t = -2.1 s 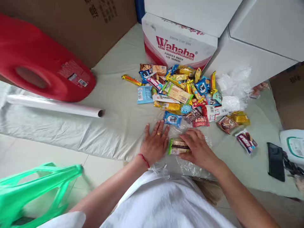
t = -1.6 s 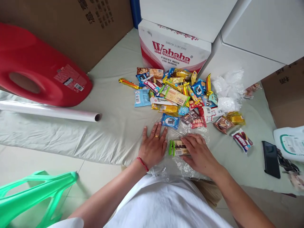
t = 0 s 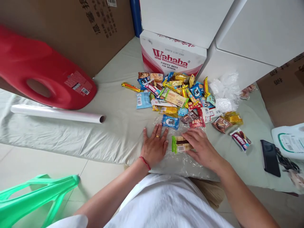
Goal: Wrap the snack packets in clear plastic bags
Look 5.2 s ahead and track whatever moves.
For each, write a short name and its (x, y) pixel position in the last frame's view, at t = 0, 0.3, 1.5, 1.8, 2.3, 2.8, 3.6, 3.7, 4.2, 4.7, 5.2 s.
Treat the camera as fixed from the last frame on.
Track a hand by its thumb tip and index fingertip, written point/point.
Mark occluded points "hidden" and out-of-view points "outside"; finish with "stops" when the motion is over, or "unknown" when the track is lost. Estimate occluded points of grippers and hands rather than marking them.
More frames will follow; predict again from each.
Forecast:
clear plastic bag: (183, 155) (181, 154) (181, 154) (181, 154) (181, 154) (181, 154) (181, 154) (181, 154) (181, 154) (181, 154) (181, 147)
left hand: (167, 140)/(169, 129) (166, 140)/(169, 129) (160, 139)/(161, 128) (158, 148)/(165, 141) (160, 145)/(161, 139) (159, 145)/(166, 139) (164, 145)/(167, 134) (164, 145)/(167, 134) (163, 144)/(167, 133) (153, 152)/(166, 147) (158, 166)/(161, 167)
right hand: (186, 148)/(181, 135) (180, 148)/(176, 134) (185, 149)/(182, 133) (205, 176)/(200, 168) (186, 148)/(182, 135) (184, 147)/(181, 136) (183, 147)/(180, 133) (183, 147)/(179, 134) (183, 147)/(177, 134) (202, 178)/(198, 166) (208, 164)/(201, 162)

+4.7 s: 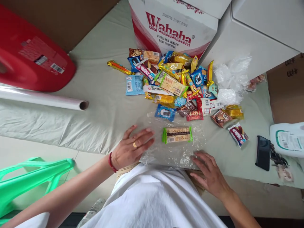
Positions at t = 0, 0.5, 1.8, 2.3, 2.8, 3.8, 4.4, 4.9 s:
clear plastic bag: (175, 144) (175, 140) (178, 129) (177, 131) (177, 134) (178, 137) (181, 133) (180, 134)
left hand: (144, 145)/(158, 141) (149, 159)/(152, 160) (173, 137)/(179, 132) (169, 138)/(169, 142) (159, 113)/(153, 107) (155, 135)/(155, 131) (169, 135)/(175, 136) (172, 133)/(165, 122)
right hand: (194, 172)/(191, 160) (201, 160)/(195, 157) (178, 113)/(177, 115) (181, 142)/(170, 137) (177, 143)/(168, 139) (188, 154)/(183, 150) (178, 145)/(168, 141) (193, 134)/(194, 134)

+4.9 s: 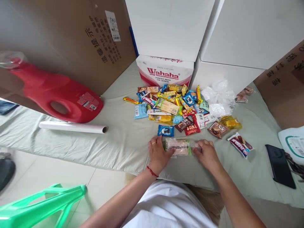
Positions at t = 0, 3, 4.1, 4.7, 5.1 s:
green-ended cracker packet: (178, 148) (245, 94) stops
clear plastic bag: (179, 148) (245, 94) stops
clear plastic bag: (218, 110) (212, 110) (206, 122) (181, 125) (205, 114)
left hand: (172, 148)/(165, 138) (138, 151)/(140, 150) (176, 137)/(177, 137) (169, 125)/(168, 129) (170, 127)/(166, 119)
right hand: (193, 148)/(195, 148) (216, 110)/(220, 110) (209, 113)/(212, 117) (196, 128)/(200, 128) (216, 120)/(222, 120)

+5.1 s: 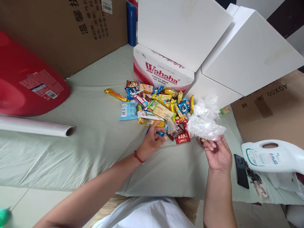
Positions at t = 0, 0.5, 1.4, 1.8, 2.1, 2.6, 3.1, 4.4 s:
clear plastic bag: (205, 129) (181, 156) (178, 154) (173, 153) (172, 155) (177, 163) (187, 159) (189, 172)
left hand: (167, 137)/(161, 127) (172, 148)/(172, 155) (168, 146)/(160, 149) (171, 150)/(162, 151) (172, 151)/(163, 152) (156, 148)/(146, 148) (164, 149)/(154, 150) (163, 172)/(157, 161)
right hand: (216, 137)/(219, 137) (195, 154)/(193, 154) (196, 156)/(196, 153) (171, 157)/(169, 158) (170, 159)/(169, 158) (201, 154)/(198, 154) (160, 177)/(159, 169) (166, 158)/(167, 158)

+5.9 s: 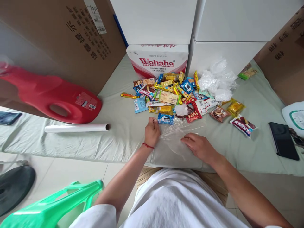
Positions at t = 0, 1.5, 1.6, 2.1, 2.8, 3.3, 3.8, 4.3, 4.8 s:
clear plastic bag: (178, 139) (184, 141) (184, 139) (185, 141) (185, 144) (182, 140) (179, 147) (175, 144) (175, 145)
green-ended cracker packet: (167, 97) (167, 97) (167, 97) (167, 97) (167, 97) (167, 97) (167, 97) (161, 94) (163, 93)
left hand: (157, 118)/(156, 122) (161, 115)/(160, 116) (158, 116)/(155, 114) (166, 130)/(170, 128) (160, 142)/(161, 134) (149, 139)/(154, 133) (163, 135)/(161, 125) stops
right hand: (188, 142)/(179, 141) (171, 161)/(168, 161) (168, 157)/(165, 156) (161, 168)/(156, 165) (202, 127)/(201, 120) (154, 152)/(151, 138) (168, 118)/(166, 118) (164, 96)/(166, 92) (167, 99)/(170, 95)

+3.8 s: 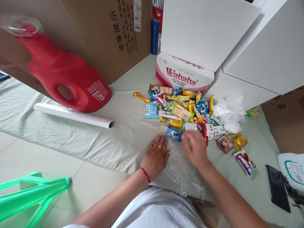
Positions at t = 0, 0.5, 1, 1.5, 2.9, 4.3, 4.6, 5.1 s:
clear plastic bag: (183, 170) (180, 166) (180, 167) (181, 167) (179, 174) (176, 171) (177, 164) (177, 155)
green-ended cracker packet: (181, 112) (175, 108) (180, 109) (178, 157) (182, 159) (176, 156) stops
left hand: (168, 151)/(168, 139) (167, 153)/(168, 140) (167, 152)/(167, 140) (163, 151)/(168, 140) (166, 153)/(168, 140) (161, 150)/(163, 137) (156, 170)/(164, 163) (148, 167)/(151, 169)
right hand: (181, 137)/(179, 136) (178, 110)/(180, 107) (183, 116)/(186, 113) (180, 170)/(181, 156) (186, 167)/(182, 153) (180, 166)/(180, 151) (191, 198)/(187, 182) (203, 179)/(197, 178)

